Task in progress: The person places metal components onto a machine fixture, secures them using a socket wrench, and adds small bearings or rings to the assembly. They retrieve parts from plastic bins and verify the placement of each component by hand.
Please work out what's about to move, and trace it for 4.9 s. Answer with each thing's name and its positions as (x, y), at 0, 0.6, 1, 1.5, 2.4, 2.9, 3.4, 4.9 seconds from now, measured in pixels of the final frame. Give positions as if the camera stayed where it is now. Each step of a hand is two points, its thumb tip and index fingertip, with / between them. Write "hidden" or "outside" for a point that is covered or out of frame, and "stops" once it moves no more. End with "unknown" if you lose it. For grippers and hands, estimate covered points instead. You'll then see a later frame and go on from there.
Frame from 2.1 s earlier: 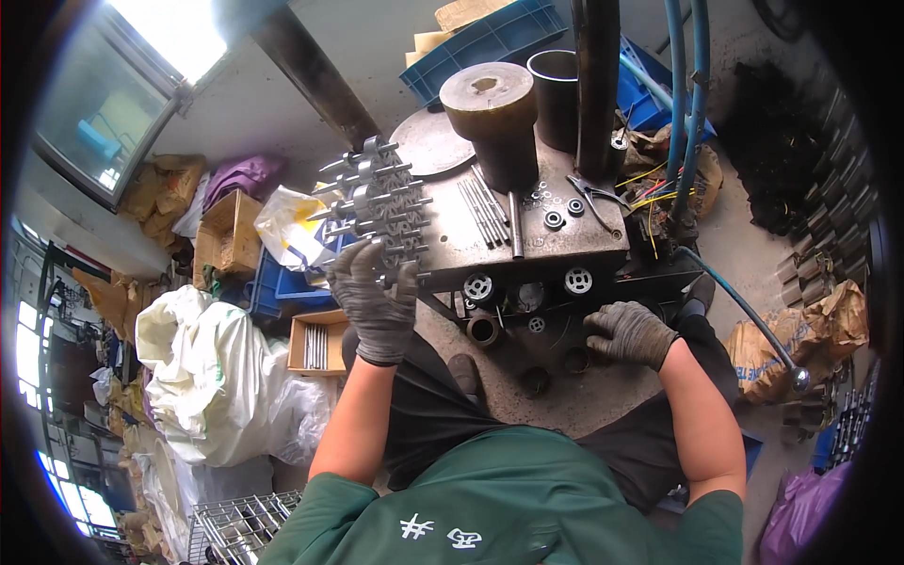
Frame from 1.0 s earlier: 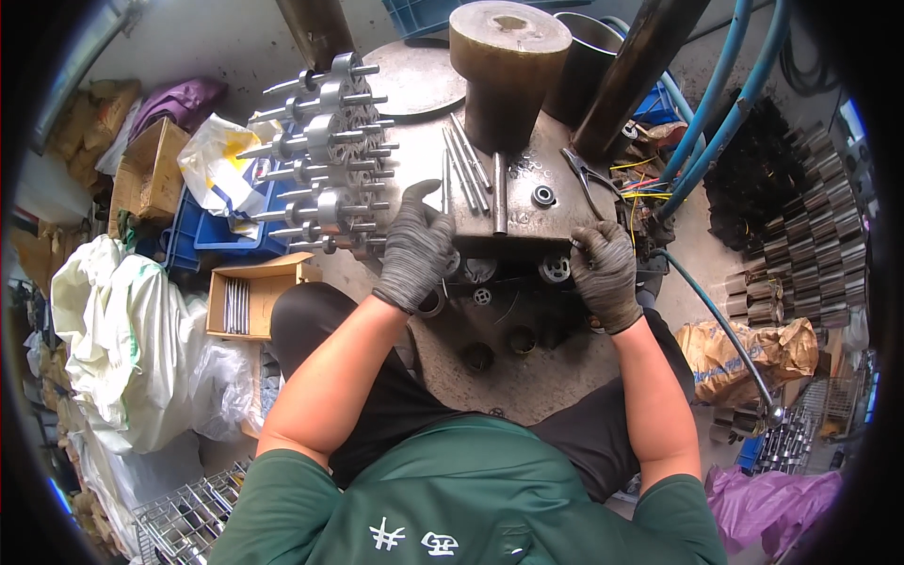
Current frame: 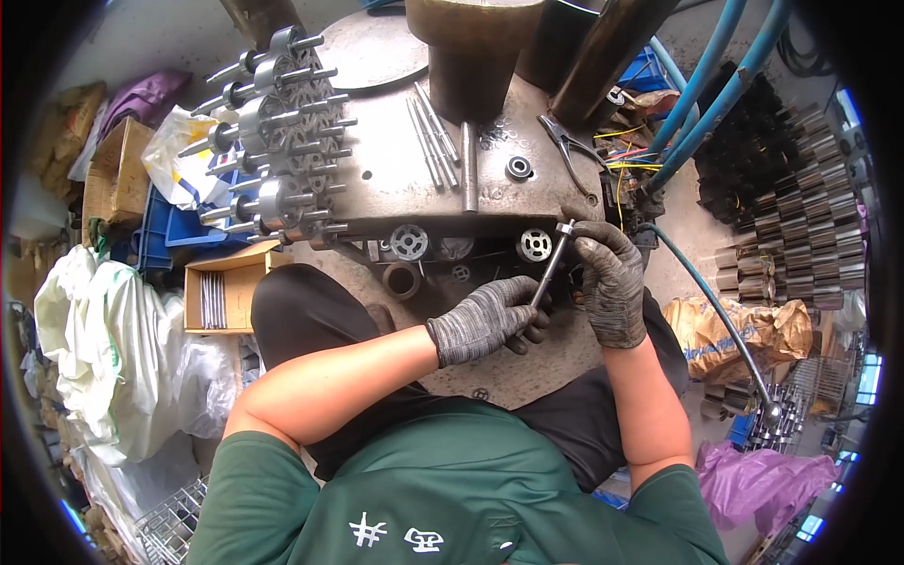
thin steel shaft: (551, 267) (550, 271) (545, 271) (611, 214) (563, 247) (585, 246) (598, 238) (459, 273)
small ball bearing: (566, 229) (568, 244) (599, 228) (646, 205) hidden hidden hidden (461, 260)
round perforated rotor core: (408, 242) (408, 242) (408, 242) (408, 242) (408, 242) (409, 249) outside outside
left hand: (538, 311)/(545, 299) (537, 304)/(539, 296) (532, 300)/(535, 289) (530, 272)/(529, 256) (494, 273)/(492, 249) (409, 247)/(407, 239) (473, 30)/outside (481, 293)/(480, 287)
right hand: (585, 239)/(575, 217) (582, 240)/(558, 229) (568, 240)/(554, 234) (660, 210)/(648, 164) (583, 224)/(559, 230) (601, 228)/(574, 223) (615, 225)/(594, 220) (564, 260)/(557, 247)

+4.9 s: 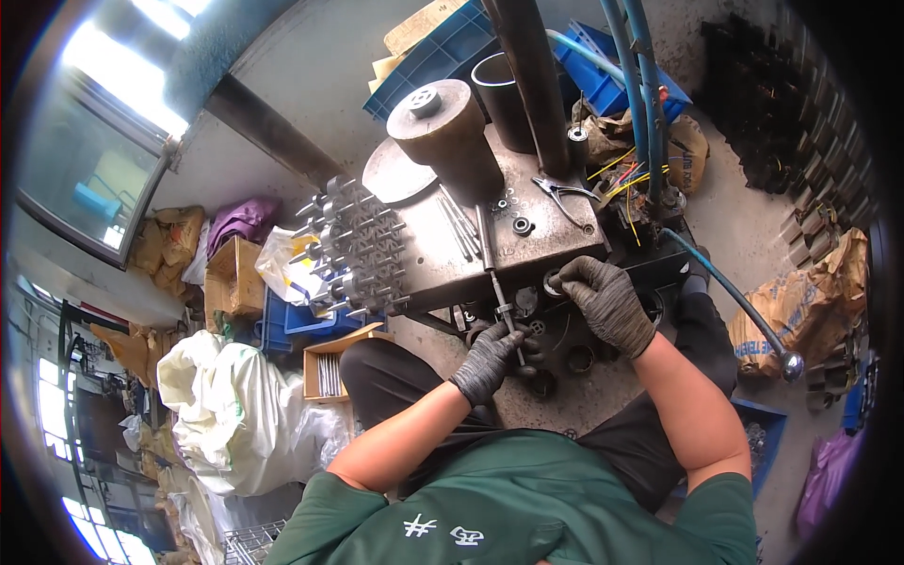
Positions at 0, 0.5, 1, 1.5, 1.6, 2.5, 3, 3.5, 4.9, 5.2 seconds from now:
thin steel shaft: (507, 319) (508, 301) (502, 291) (389, 109) (395, 99) hidden hidden hidden hidden hidden
small ball bearing: (503, 308) (499, 278) (493, 268) (465, 193) (459, 177) (407, 55) (417, 54) (411, 53) hidden hidden
steel pressing tube: (484, 239) (485, 236) (472, 219) (316, 81) (314, 80) (389, 17) (400, 13) (399, 9) (408, 29) (414, 31)
blue lever with ball knob: (734, 292) (734, 292) (717, 283) (719, 215) (712, 197) (715, 277) (716, 287) (705, 306) stops
left hand: (524, 330)/(527, 327) (515, 301)/(524, 301) (505, 288)/(508, 279) (383, 98)/(369, 85) (379, 83)/(366, 76) (420, 64)/(410, 54) (436, 68)/(439, 69) (430, 65)/(433, 70) (412, 59)/(427, 72) (418, 61)/(431, 73)
right hand: (568, 285)/(561, 277) (576, 281)/(568, 269) (721, 363)/(731, 333) (751, 140)/(738, 94) (731, 102)/(716, 60) (748, 334)/(742, 289) (736, 381)/(738, 357) (706, 411)/(724, 412) (715, 409)/(722, 403) (718, 404)/(724, 392)

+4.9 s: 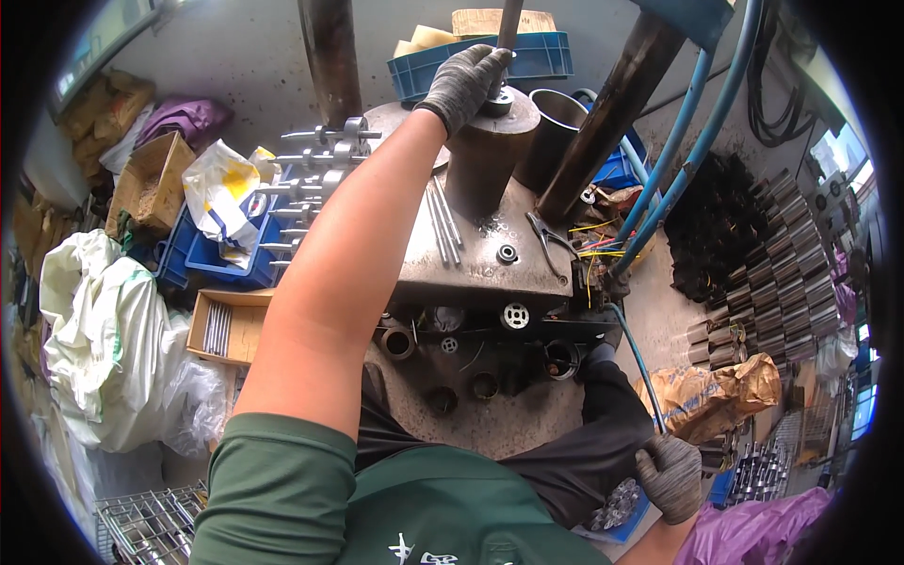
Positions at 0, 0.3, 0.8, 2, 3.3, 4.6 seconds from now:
steel pressing tube: (508, 24) (510, 28) (508, 28) (509, 29) (564, 171) (473, 251)
blue lever with ball knob: (644, 376) (647, 373) (646, 371) (648, 372) (670, 368) (670, 368)
left hand: (508, 55)/(507, 73) (508, 59)/(507, 76) (506, 63)/(505, 77) (507, 65)/(505, 77) (547, 174)/(557, 144) (463, 358)/(466, 340)
right hand: (641, 457)/(647, 453) (646, 453)/(651, 445) (648, 454)/(649, 439) (652, 451)/(651, 435) (739, 274)/(757, 250) (513, 398)/(514, 379)

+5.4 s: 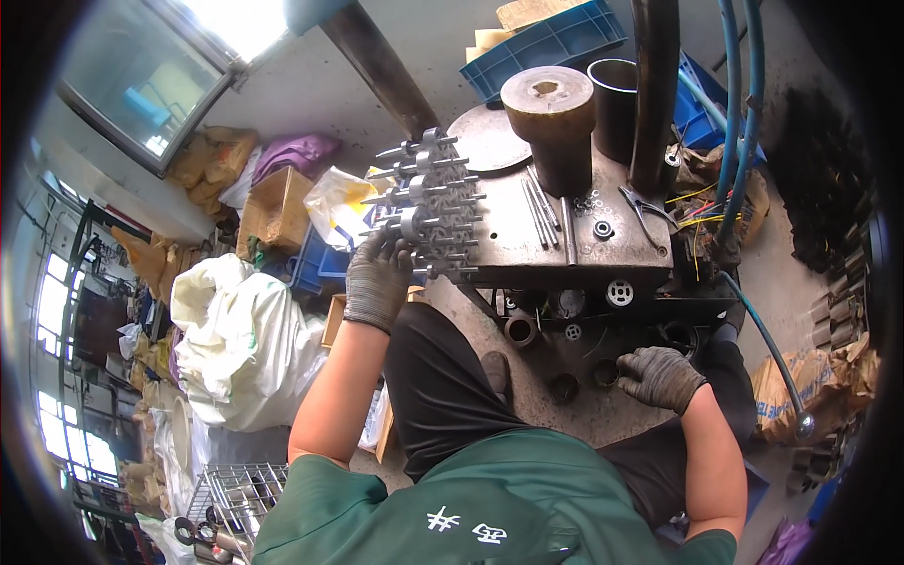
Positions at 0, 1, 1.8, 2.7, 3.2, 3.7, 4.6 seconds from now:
left hand: (376, 236)/(386, 231) (423, 239)/(435, 232) (553, 246)/(556, 215) (568, 252)/(567, 228) (589, 236)/(591, 210) (583, 241)/(588, 222) (566, 263)/(577, 246)
right hand: (620, 385)/(623, 363) (617, 381)/(621, 366) (614, 367)/(614, 353) (626, 332)/(624, 316) (613, 255)/(614, 229) (602, 293)/(584, 290) (588, 282)/(575, 276)

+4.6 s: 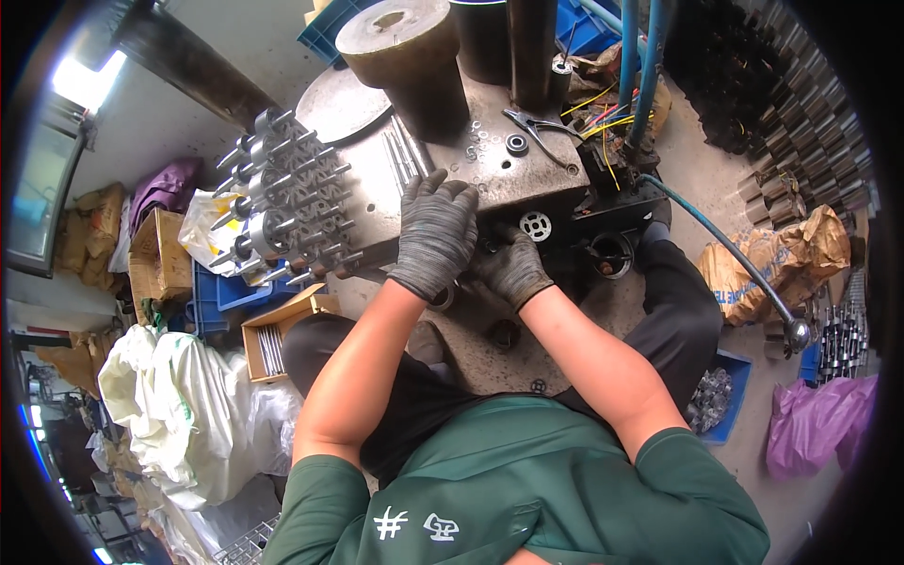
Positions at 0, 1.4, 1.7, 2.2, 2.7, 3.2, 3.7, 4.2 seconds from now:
metal circlip pliers: (533, 129) (533, 129) (533, 129) (533, 129) (528, 122) (533, 105) (543, 144) (486, 180)
small shiny metal ring: hidden (526, 259) (543, 205) (496, 218) (456, 229) (441, 191) (435, 180) (458, 202)
left hand: (466, 212)/(474, 189) (431, 165)/(405, 151) (446, 172)/(449, 161) (479, 179)/(496, 165) (446, 202)/(464, 190) (435, 175)/(442, 165) (426, 160)/(443, 153) (428, 170)/(466, 166)
right hand: (498, 222)/(481, 221) (532, 245)/(524, 230) (563, 170)/(534, 171) (526, 111)/(510, 102) (530, 136)/(535, 115) (537, 104)/(538, 91) (546, 111)/(543, 115) (477, 191)/(460, 151)

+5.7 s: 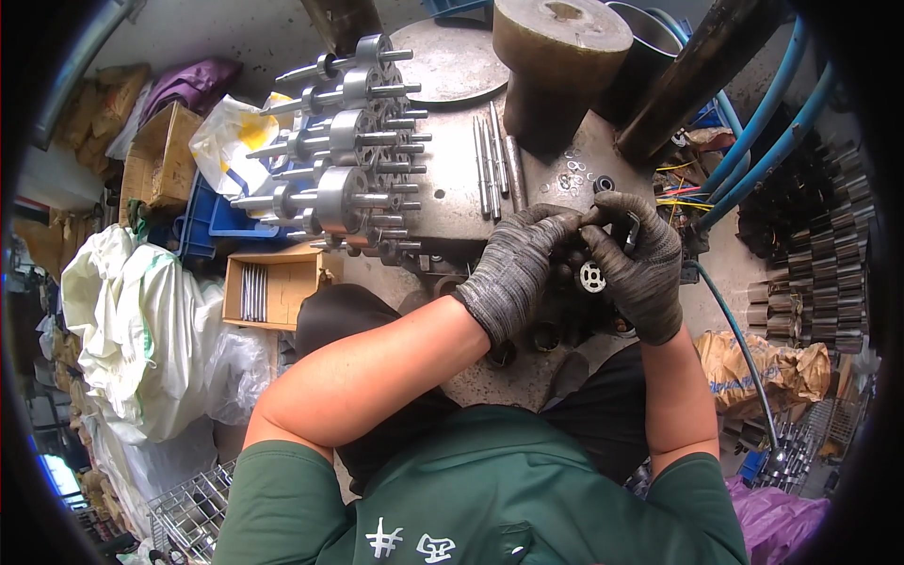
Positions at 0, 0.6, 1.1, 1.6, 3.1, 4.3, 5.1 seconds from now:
metal circlip pliers: (630, 229) (639, 226) (643, 220) (669, 220) (563, 269) (468, 265) (461, 259)
left hand: (574, 219)/(581, 222) (570, 220)/(583, 221) (579, 212)/(582, 213) (544, 181)/(553, 186) (554, 211)/(558, 192) (523, 194)/(591, 201) (568, 189)/(575, 191)
right hand: (590, 231)/(595, 204) (601, 230)/(606, 199) (612, 216)/(618, 193) (680, 191)/(666, 179) (543, 278)/(542, 235) (471, 291)/(463, 259) (467, 325)/(466, 289)

